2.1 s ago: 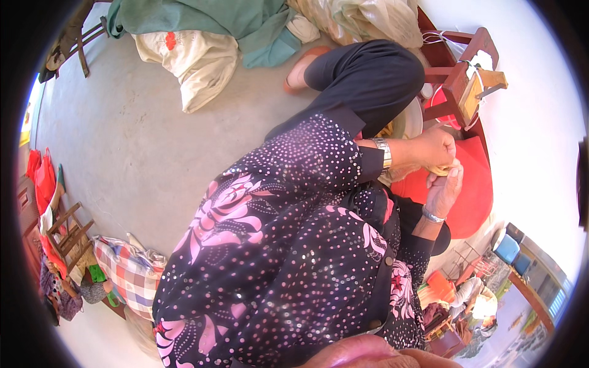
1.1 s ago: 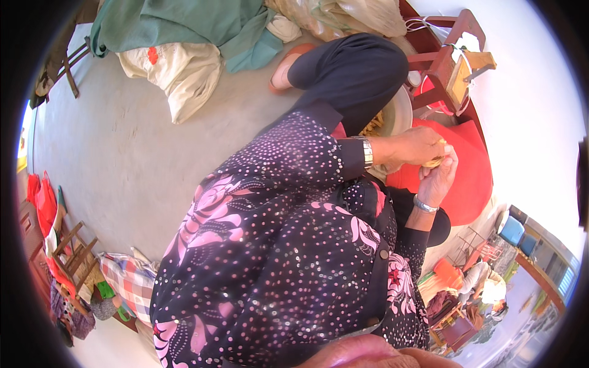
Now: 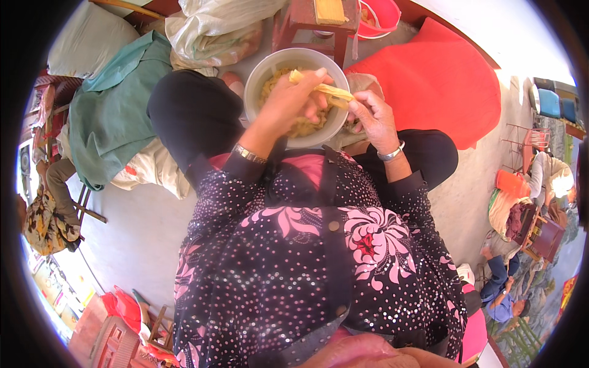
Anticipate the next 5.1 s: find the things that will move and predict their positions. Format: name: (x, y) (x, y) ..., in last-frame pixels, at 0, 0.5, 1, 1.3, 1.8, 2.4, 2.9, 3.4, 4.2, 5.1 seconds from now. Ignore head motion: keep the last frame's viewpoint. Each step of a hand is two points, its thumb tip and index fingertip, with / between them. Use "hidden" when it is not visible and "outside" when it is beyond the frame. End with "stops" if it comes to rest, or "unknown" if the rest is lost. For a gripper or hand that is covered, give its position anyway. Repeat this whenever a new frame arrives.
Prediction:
yellow tofu skin strip: (327, 89) (316, 86) (317, 65) outside (353, 4) (307, 101) (318, 82) (307, 109) (312, 105) (318, 123)
left hand: (322, 72)/(331, 82) (312, 77)/(315, 79) (294, 48)/(296, 50) outside outside (300, 92)/(312, 103) (299, 92)/(306, 97) (309, 96)/(302, 93) (321, 108)/(325, 87) (315, 96)/(342, 109)
right hand: (351, 103)/(350, 100) (323, 96)/(319, 98) (344, 78)/(348, 85) (367, 0)/(378, 11) (362, 14)/(365, 22) (280, 143)/(282, 148) (323, 86)/(322, 90) (312, 89)/(308, 100) (329, 100)/(316, 111) (360, 108)/(346, 116)

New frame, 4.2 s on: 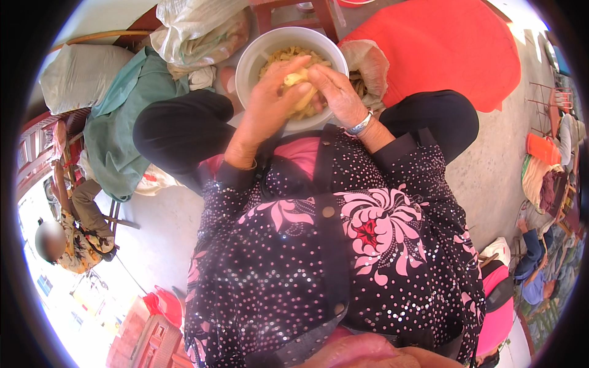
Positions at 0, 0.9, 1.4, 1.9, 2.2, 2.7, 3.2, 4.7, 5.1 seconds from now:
yellow tofu skin strip: (297, 80) (309, 97) (298, 88) (296, 89) (299, 79) (301, 89) (307, 93) (302, 63) (300, 59)
left hand: (304, 81)/(306, 59) (295, 70)/(328, 77) (269, 64)/(300, 68) (266, 64)/(298, 69) (270, 60)/(303, 65) (289, 76)/(295, 78) (263, 68)/(270, 59) (301, 66)/(316, 59) (294, 58)/(306, 65)
right hand: (313, 71)/(305, 85) (350, 73)/(340, 85) (334, 90)/(329, 90) (328, 103)/(333, 115) (327, 100)/(337, 103) (325, 103)/(338, 104) (337, 104)/(338, 98) (309, 81)/(299, 72) (310, 76)/(316, 67)

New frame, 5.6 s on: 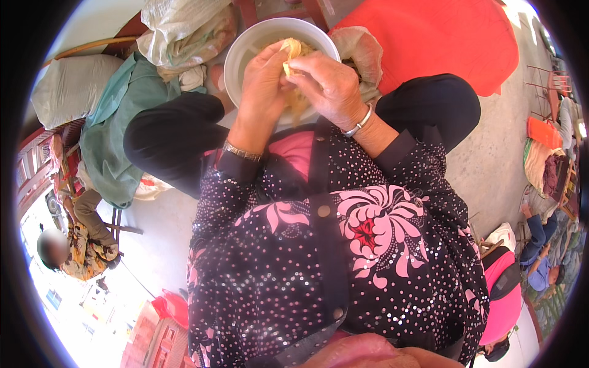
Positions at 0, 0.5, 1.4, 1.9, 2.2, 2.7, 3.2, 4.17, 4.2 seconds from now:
yellow tofu skin strip: (291, 52) (294, 53) (300, 61) (305, 67) (302, 62) (306, 74) (317, 73) (330, 61) (330, 60)
left hand: (285, 46)/(295, 43) (295, 53)/(301, 54) (301, 66)/(303, 61) (309, 73)/(304, 60) (297, 68)/(297, 58) (302, 76)/(304, 69) (307, 85)/(315, 70) (306, 74)/(307, 58) (306, 73)/(307, 58)
right hand: (290, 80)/(294, 66) (294, 68)/(298, 56) (303, 64)/(308, 57) (308, 62)/(311, 60) (308, 65)/(308, 59) (312, 61)/(305, 67) (329, 51)/(327, 57) (311, 67)/(308, 72) (312, 66)/(308, 71)

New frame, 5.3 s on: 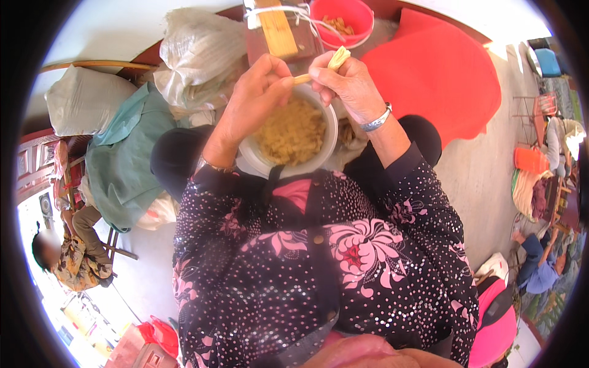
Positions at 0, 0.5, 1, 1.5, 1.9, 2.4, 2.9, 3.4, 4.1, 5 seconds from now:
yellow tofu skin strip: (304, 78) (280, 21) (276, 17) (256, 26) (269, 26) (275, 15) (251, 29) (261, 82) hidden hidden
left hand: (290, 81)/(285, 80) (264, 19)/(262, 20) (262, 17)/(259, 18) (250, 24)/(247, 24) (269, 28)/(266, 20) (260, 16)/(264, 14) (246, 22)/(252, 28) (266, 58)/(272, 68) (271, 76)/(279, 79) (285, 86)/(289, 85)
right hand: (315, 69)/(313, 73) (295, 13)/(295, 17) (289, 9)/(291, 14) (288, 51)/(293, 50) (288, 15)/(290, 19) (299, 9)/(299, 11) (341, 8)/(337, 10) (338, 29)/(340, 36) (344, 136)/(338, 134) (339, 147)/(344, 134)

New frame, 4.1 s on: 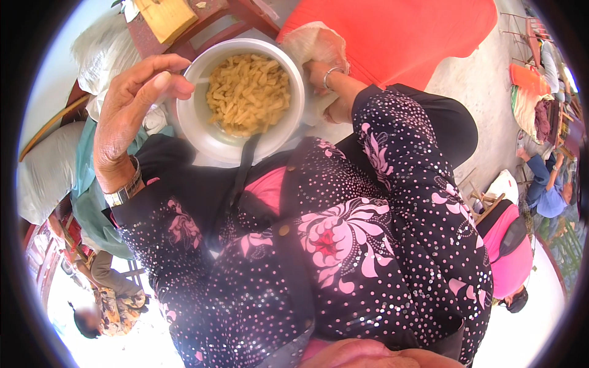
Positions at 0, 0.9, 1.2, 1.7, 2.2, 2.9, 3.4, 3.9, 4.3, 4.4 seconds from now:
long yellow tofu skin strip: hidden hidden hidden hidden (315, 72) (252, 50) (273, 24) (298, 29) (321, 25) (318, 31)
left hand: (165, 73)/(184, 64) (190, 74)/(201, 64) (189, 70)/(203, 60) (228, 81)/(240, 70) (248, 85)/(261, 72) (278, 44)/(283, 23) (260, 46)/(263, 38) (274, 46)/(277, 45) (283, 46)/(286, 36) (273, 43)/(276, 34)
right hand: (310, 79)/(303, 77) (309, 92)/(311, 74) (308, 89)/(309, 81) (306, 73)/(302, 60) (312, 76)/(314, 73) unknown

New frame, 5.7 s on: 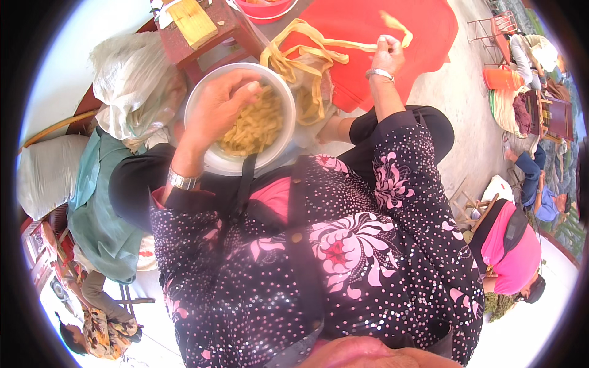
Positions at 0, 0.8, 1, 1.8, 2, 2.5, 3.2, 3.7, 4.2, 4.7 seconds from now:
long yellow tofu skin strip: (308, 55) (288, 59) (298, 65) (284, 68) (275, 60) (250, 58) (211, 53) (208, 68) (213, 65) (203, 82)
left hand: (254, 86)/(260, 79) (260, 82)/(273, 75) (277, 92)/(289, 84) (246, 76)/(268, 80) (225, 73)/(239, 81) (233, 72)/(231, 70) (180, 45)/(192, 17) (173, 42)/(201, 22) (139, 64)/(189, 53) (159, 66)/(202, 63)
right hand: (379, 38)/(378, 37) (293, 103)/(280, 104) (321, 73)/(292, 71) (243, 144)/(247, 128) (262, 114)/(261, 121) (248, 46)/(255, 62) (203, 24)/(211, 47) (199, 31)/(202, 34) (249, 27)/(261, 42) (219, 79)/(221, 84)

